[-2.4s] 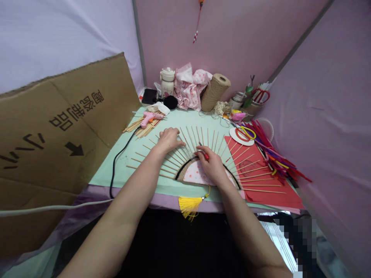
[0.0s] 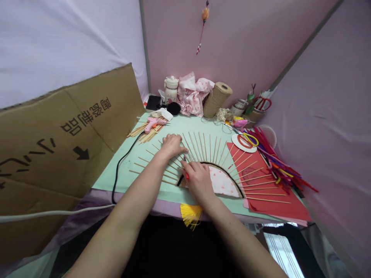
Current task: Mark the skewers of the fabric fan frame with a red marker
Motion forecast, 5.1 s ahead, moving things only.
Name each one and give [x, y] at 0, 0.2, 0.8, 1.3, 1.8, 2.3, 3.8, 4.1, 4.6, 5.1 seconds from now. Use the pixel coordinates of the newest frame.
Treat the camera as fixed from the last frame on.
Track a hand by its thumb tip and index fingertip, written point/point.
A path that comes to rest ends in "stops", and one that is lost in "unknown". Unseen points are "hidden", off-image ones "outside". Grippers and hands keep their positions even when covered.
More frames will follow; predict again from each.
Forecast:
red marker pen: [186, 171] [186, 170] [185, 169] [185, 169] [186, 169] [186, 169] [207, 163] [206, 162] [196, 168] [187, 168]
right hand: [182, 168]/[181, 162] [182, 169]/[180, 162] [182, 168]/[180, 161] [182, 168]/[180, 162] [182, 167]/[181, 162] [181, 168]/[180, 162] [203, 161]/[197, 156] [203, 162]/[197, 156] [192, 166]/[188, 160] [186, 168]/[184, 159]

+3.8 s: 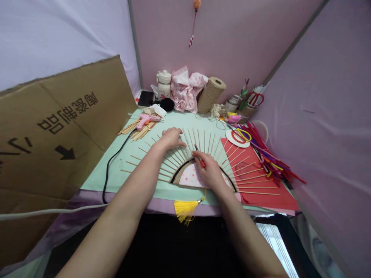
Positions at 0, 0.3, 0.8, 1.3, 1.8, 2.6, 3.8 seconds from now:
red marker pen: [201, 159] [200, 158] [189, 165] [181, 165] stops
right hand: [196, 158]/[191, 152] [196, 158]/[190, 152] [185, 163]/[182, 157] [179, 165]/[177, 156] [181, 165]/[178, 156] stops

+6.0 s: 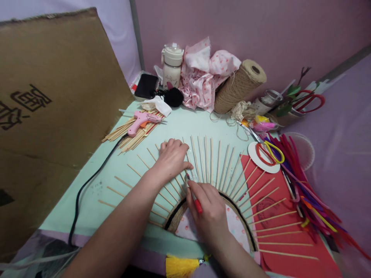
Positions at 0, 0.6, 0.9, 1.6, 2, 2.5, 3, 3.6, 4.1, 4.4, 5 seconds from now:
red marker pen: [195, 197] [194, 197] [195, 197] [195, 197] [195, 197] [195, 200] [232, 200] [216, 201] [216, 202] [216, 203] [225, 203]
clear plastic ruler: [189, 170] [189, 170] [189, 170] [189, 170] [190, 170] [189, 170] [194, 168] [196, 172] stops
left hand: [191, 166]/[187, 153] [191, 165]/[187, 153] [192, 166]/[187, 153] [192, 165]/[187, 153] [192, 165]/[187, 153] [191, 165]/[187, 153] [194, 162]/[192, 146] [198, 164]/[195, 149] stops
right hand: [189, 190]/[186, 184] [189, 190]/[186, 184] [190, 190]/[186, 184] [190, 189]/[186, 184] [190, 190]/[186, 185] [189, 192]/[185, 186] [223, 195]/[217, 182] [213, 200]/[203, 187] [214, 203]/[204, 187] [214, 203]/[204, 187] [217, 202]/[209, 188]

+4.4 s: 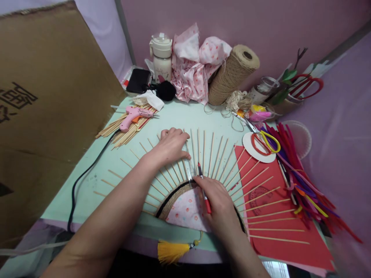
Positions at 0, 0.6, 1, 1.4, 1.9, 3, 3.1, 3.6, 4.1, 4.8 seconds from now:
red marker pen: [205, 192] [212, 191] [217, 191] [213, 189] [218, 182] [213, 173] [213, 173] [211, 179] [205, 189] [185, 188]
right hand: [204, 192]/[193, 178] [206, 191]/[198, 177] [210, 188]/[204, 177] [206, 186]/[200, 177] [209, 179]/[204, 170] [204, 171]/[202, 165] [204, 171]/[202, 165] [202, 179]/[200, 164] [197, 183]/[191, 174] [181, 185]/[177, 174]

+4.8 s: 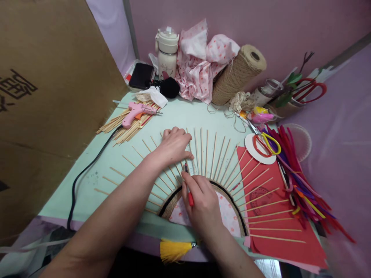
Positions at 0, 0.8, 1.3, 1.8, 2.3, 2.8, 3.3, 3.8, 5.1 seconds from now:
red marker pen: [189, 188] [188, 188] [188, 187] [188, 187] [188, 187] [207, 190] [216, 183] [215, 183] [220, 182]
clear plastic ruler: [192, 161] [192, 161] [192, 161] [192, 161] [192, 161] [192, 161] [197, 162] stops
left hand: [193, 156]/[190, 142] [193, 155]/[190, 143] [194, 155]/[189, 143] [194, 155]/[189, 142] [194, 155]/[190, 142] [195, 154]/[192, 140] [198, 154]/[197, 139] [199, 154]/[198, 140] [201, 154]/[199, 140]
right hand: [185, 184]/[181, 173] [187, 183]/[182, 173] [187, 184]/[181, 173] [186, 183]/[182, 173] [186, 183]/[182, 172] [200, 185]/[196, 170] [209, 180]/[205, 169] [209, 180]/[204, 170] [213, 179]/[208, 169]

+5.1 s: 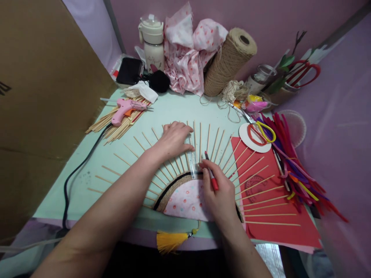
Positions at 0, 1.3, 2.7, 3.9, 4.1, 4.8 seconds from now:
red marker pen: [212, 173] [216, 169] [195, 180] [188, 178] stops
right hand: [205, 171]/[200, 161] [210, 167]/[206, 159] [190, 177]/[185, 166] [187, 175]/[182, 163] stops

